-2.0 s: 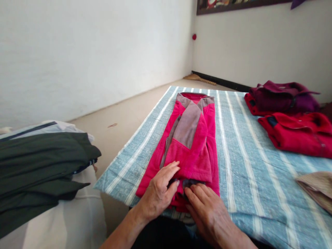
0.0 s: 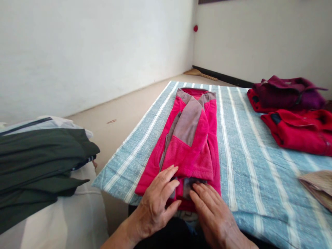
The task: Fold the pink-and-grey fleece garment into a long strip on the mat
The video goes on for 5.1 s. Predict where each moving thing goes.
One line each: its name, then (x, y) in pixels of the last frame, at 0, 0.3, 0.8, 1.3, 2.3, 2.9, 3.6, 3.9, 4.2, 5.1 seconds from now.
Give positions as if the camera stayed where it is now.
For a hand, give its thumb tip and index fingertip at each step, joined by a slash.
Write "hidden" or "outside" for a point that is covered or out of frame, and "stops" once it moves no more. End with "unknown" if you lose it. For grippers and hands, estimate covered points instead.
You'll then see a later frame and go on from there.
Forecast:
left hand: (175, 196)/(181, 185) (173, 195)/(184, 186) (175, 193)/(184, 186) (178, 190)/(182, 189) (179, 188)/(185, 190) (182, 189)/(186, 190) (180, 190)/(185, 192) (179, 189)/(185, 192) (178, 190)/(183, 194) (175, 195)/(182, 196)
right hand: (205, 212)/(189, 195) (217, 214)/(202, 197) (221, 212)/(206, 204) (225, 212)/(220, 221) (223, 218)/(212, 215) (223, 207)/(216, 208) (224, 215)/(211, 206) (221, 206)/(212, 210) (222, 208)/(211, 201) (227, 219)/(212, 205)

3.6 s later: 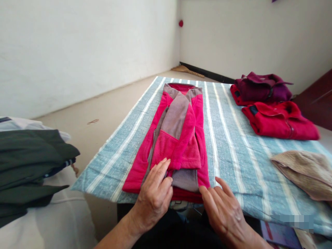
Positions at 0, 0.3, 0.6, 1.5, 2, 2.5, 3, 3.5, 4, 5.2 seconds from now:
left hand: (168, 183)/(173, 184) (167, 182)/(173, 184) (167, 182)/(172, 185) (164, 189)/(170, 188) (163, 192)/(170, 190) (152, 193)/(164, 184) (137, 196)/(149, 188) (128, 191)/(142, 178) (122, 193)/(140, 179) (133, 186)/(145, 169)
right hand: (209, 198)/(198, 193) (207, 192)/(200, 197) (207, 193)/(198, 189) (213, 202)/(199, 192) (208, 205)/(195, 193) (181, 193)/(173, 186) (184, 196)/(173, 187) (185, 197)/(173, 187) (184, 196)/(173, 187) (139, 165)/(133, 153)

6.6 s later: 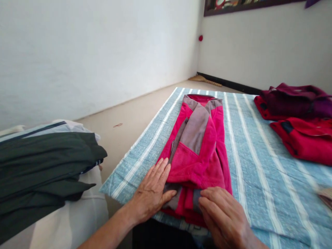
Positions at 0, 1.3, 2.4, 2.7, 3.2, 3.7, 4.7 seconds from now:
left hand: (174, 190)/(172, 166) (194, 205)/(199, 205) (192, 212)/(200, 207) (191, 214)/(199, 208) (188, 218)/(198, 207) (186, 216)/(197, 207) (187, 219)/(198, 206)
right hand: (208, 205)/(198, 205) (239, 230)/(230, 214) (244, 236)/(228, 223) (246, 234)/(228, 222) (208, 204)/(196, 190) (196, 192)/(186, 179) (193, 185)/(186, 185)

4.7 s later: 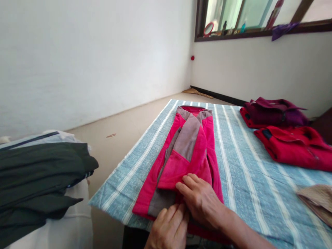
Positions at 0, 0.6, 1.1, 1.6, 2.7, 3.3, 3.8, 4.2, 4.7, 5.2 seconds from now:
pink-and-grey fleece jacket: (186, 160) (185, 160) (188, 157) (186, 156) (185, 156) (185, 156) (185, 155) (186, 153) (186, 152) (188, 151)
right hand: (185, 192)/(179, 193) (173, 195)/(171, 188) (200, 155)/(198, 145) (196, 160)/(200, 147) (192, 142)/(199, 135) (217, 140)/(212, 138) (208, 147)/(204, 143) stops

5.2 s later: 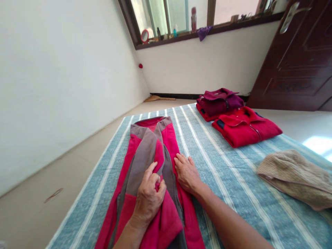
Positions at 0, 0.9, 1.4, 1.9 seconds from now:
pink-and-grey fleece jacket: (151, 188) (151, 191) (149, 195) (149, 194)
left hand: (160, 178)/(161, 186) (143, 179)/(141, 188) (144, 181)/(143, 190) (145, 183)/(145, 190)
right hand: (177, 166)/(173, 159) (176, 166)/(173, 161) (159, 179)/(158, 178) (164, 177)/(158, 179)

